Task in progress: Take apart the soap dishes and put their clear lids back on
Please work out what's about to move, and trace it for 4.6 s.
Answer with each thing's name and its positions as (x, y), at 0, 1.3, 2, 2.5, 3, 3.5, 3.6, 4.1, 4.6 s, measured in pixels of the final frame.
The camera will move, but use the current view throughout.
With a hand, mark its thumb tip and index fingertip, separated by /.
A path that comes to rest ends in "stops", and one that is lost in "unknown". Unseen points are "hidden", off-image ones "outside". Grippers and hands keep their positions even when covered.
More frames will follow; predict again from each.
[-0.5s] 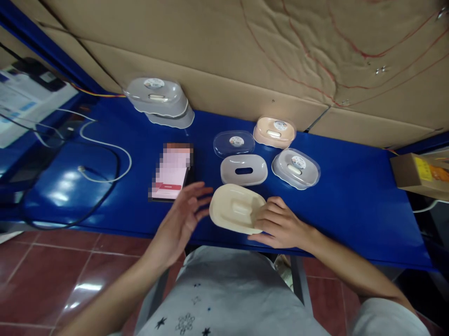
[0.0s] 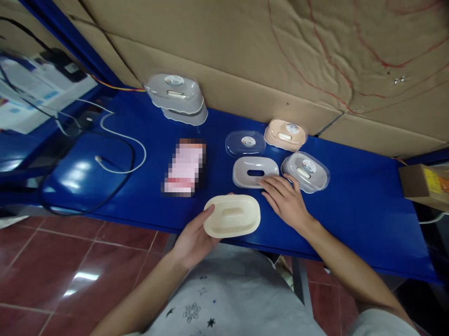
cream soap dish base: (232, 216) (246, 204) (248, 209) hidden hidden hidden hidden hidden hidden
gray slotted soap tray: (255, 173) (247, 205) (247, 210) (244, 205) (244, 206) (243, 201) (244, 186) (233, 144) (233, 144)
clear lid with sticker: (245, 143) (245, 143) (254, 162) (247, 201) (246, 203) (246, 197) (247, 183) (234, 141) (234, 141)
gray slotted soap tray: (304, 174) (304, 174) (304, 174) (304, 174) (304, 174) (304, 174) (304, 174) (304, 174) (269, 198)
clear lid with sticker: (307, 169) (307, 169) (307, 169) (307, 169) (307, 169) (307, 169) (307, 169) (307, 169) (272, 194)
left hand: (216, 203)/(229, 195) (226, 192)/(239, 184) (225, 195)/(237, 192) (226, 191)/(243, 190) (225, 190)/(244, 187) (223, 192)/(240, 184) (221, 191)/(234, 179) (227, 196)/(238, 180) (233, 194)/(252, 191)
right hand: (265, 193)/(258, 182) (272, 191)/(260, 174) (251, 176)/(251, 148) (249, 226)/(246, 188) (245, 227)/(248, 189) (244, 218)/(248, 183) (243, 202)/(249, 169) (251, 161)/(258, 129) (269, 216)/(270, 173)

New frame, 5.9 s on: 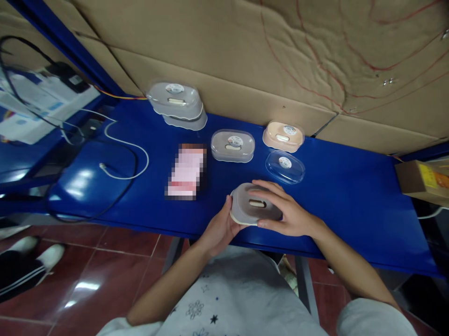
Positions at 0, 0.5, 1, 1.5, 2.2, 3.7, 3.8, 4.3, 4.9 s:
cream soap dish base: (257, 204) (252, 206) (246, 215) (241, 208) (248, 207) hidden hidden hidden hidden
gray slotted soap tray: (255, 204) (272, 186) (272, 179) (275, 180) (270, 171) (253, 201) (250, 199) (247, 198) (250, 199)
clear lid with sticker: (285, 166) (285, 166) (285, 166) (285, 166) (285, 166) (256, 194) (253, 194) (249, 194) (252, 196)
left hand: (230, 193)/(250, 193) (237, 206)/(230, 185) (238, 232)/(237, 205) (208, 213)/(212, 198) (229, 198)/(237, 190) (233, 191)/(246, 189) stops
right hand: (257, 226)/(248, 194) (271, 199)/(270, 173) (258, 209)/(256, 184) (248, 229)/(241, 224) (269, 190)/(264, 177) (263, 210)/(257, 182) (257, 216)/(253, 186) (248, 217)/(249, 186) (253, 220)/(249, 188)

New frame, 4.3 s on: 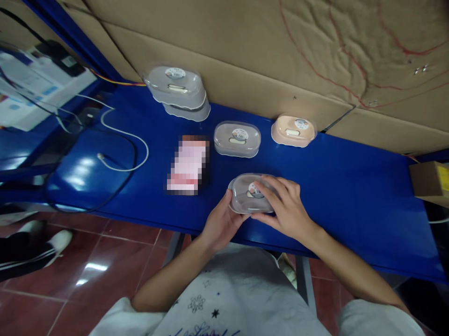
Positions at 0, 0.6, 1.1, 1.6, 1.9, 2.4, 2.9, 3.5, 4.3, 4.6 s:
gray slotted soap tray: (251, 196) (255, 198) (268, 190) (238, 154) stops
clear lid with sticker: (253, 192) (257, 194) (270, 186) (238, 150) stops
cream soap dish base: hidden hidden hidden hidden hidden hidden (262, 211) (260, 207) (258, 202) (259, 197)
peach slotted soap tray: (293, 133) (293, 133) (293, 133) (293, 133) (297, 144) (257, 215) (261, 212) (262, 205) (290, 174) (290, 174)
clear lid with sticker: (295, 128) (295, 128) (295, 128) (295, 128) (300, 140) (264, 206) (300, 146) stops
left hand: (231, 187)/(247, 184) (233, 188)/(249, 185) (245, 200)/(250, 183) (258, 229)/(267, 217) (255, 203)/(259, 190) (238, 203)/(242, 185) (242, 207)/(244, 185) (260, 224)/(245, 184) (243, 227)/(234, 190) (238, 216)/(230, 186)
right hand: (252, 215)/(254, 183) (257, 219)/(253, 186) (268, 211)/(266, 177) (271, 160)/(268, 130) (291, 158)/(298, 135) (271, 222)/(268, 194) (279, 202)/(276, 170) (271, 230)/(258, 200) (260, 230)/(254, 226) (257, 221)/(255, 210)

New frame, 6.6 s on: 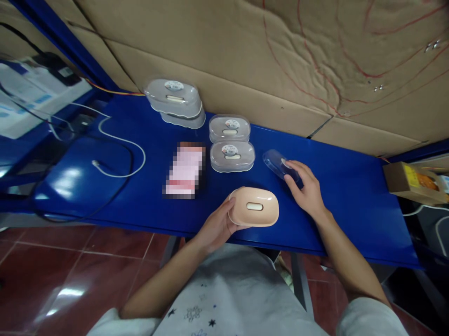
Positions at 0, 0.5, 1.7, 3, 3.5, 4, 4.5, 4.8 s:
gray slotted soap tray: (229, 131) (229, 131) (229, 131) (239, 171) (246, 203) (251, 208) (250, 189) (249, 176)
clear lid with sticker: (230, 126) (230, 126) (230, 126) (239, 168) (242, 170) (234, 149) stops
peach slotted soap tray: (254, 207) (254, 207) (278, 177) (302, 146) stops
clear lid with sticker: (282, 167) (277, 174) (281, 173) (304, 142) stops
left hand: (237, 196)/(245, 190) (237, 195)/(246, 190) (242, 193)/(240, 168) (231, 183)/(239, 167) (246, 181)/(246, 167) (252, 226)/(253, 193) (251, 190)/(242, 179) (249, 190)/(247, 172)
right hand: (284, 179)/(283, 163) (279, 191)/(281, 169) (283, 191)/(286, 168) (269, 196)/(268, 174) (258, 219)/(253, 198) (260, 228)/(255, 214) (265, 211)/(254, 209) (257, 221)/(250, 213)

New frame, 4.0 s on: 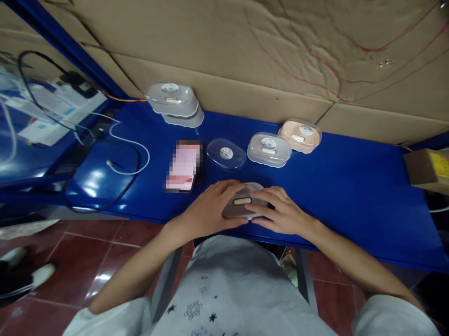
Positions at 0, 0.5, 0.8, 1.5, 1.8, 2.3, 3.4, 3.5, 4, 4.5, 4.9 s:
cream soap dish base: (243, 202) (245, 201) (241, 198) (247, 208) (249, 208) (245, 198) (231, 198) (229, 200) hidden hidden hidden
gray slotted soap tray: (243, 202) (242, 183) (242, 170) (238, 171) (258, 174) (262, 178) (227, 197) (224, 200) (229, 197) (234, 199) (223, 149)
clear lid with sticker: (227, 154) (227, 154) (227, 154) (227, 154) (227, 154) (227, 154) (218, 141) (220, 142) (229, 192) (236, 195) (222, 144)
left hand: (245, 220)/(246, 187) (242, 184)/(236, 174) (243, 184)/(240, 166) (239, 225)/(237, 204) (238, 224)/(228, 195) (236, 211)/(218, 184) (210, 201)/(211, 188) (206, 203)/(209, 190) (214, 195)/(223, 186) (222, 197)/(226, 186) (228, 214)/(218, 189)
right hand: (253, 222)/(247, 208) (260, 206)/(248, 203) (252, 215)/(244, 207) (255, 194)/(245, 183) (266, 190)/(256, 187) (270, 190)/(261, 185) (232, 163)/(224, 146) (228, 164)/(222, 146) (246, 216)/(235, 190) (246, 218)/(236, 195) (242, 167)/(240, 141)

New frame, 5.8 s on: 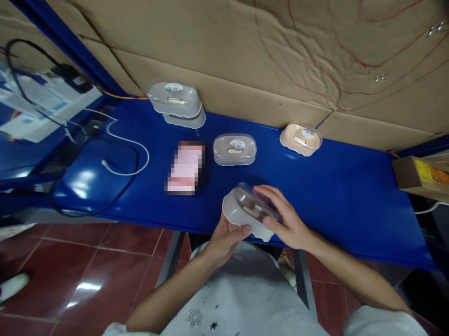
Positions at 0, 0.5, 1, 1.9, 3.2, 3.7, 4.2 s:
cream soap dish base: hidden hidden (244, 218) (258, 208) (248, 205) (251, 202) hidden
gray slotted soap tray: (248, 215) (247, 212) (271, 187) (275, 177) (247, 205) (251, 202) (248, 200)
clear lid with sticker: (257, 204) (287, 167) (287, 167) (287, 167) (290, 161) (282, 174) (247, 194)
left hand: (250, 226)/(243, 194) (249, 227)/(239, 193) (246, 238)/(233, 195) (223, 211)/(218, 192) (226, 199)/(231, 192) (232, 194)/(235, 185) (232, 198)/(233, 181)
right hand: (263, 214)/(258, 187) (257, 238)/(249, 198) (272, 203)/(266, 188) (261, 236)/(253, 233) (285, 179)/(290, 158) (278, 188)/(282, 166) (250, 219)/(251, 192)

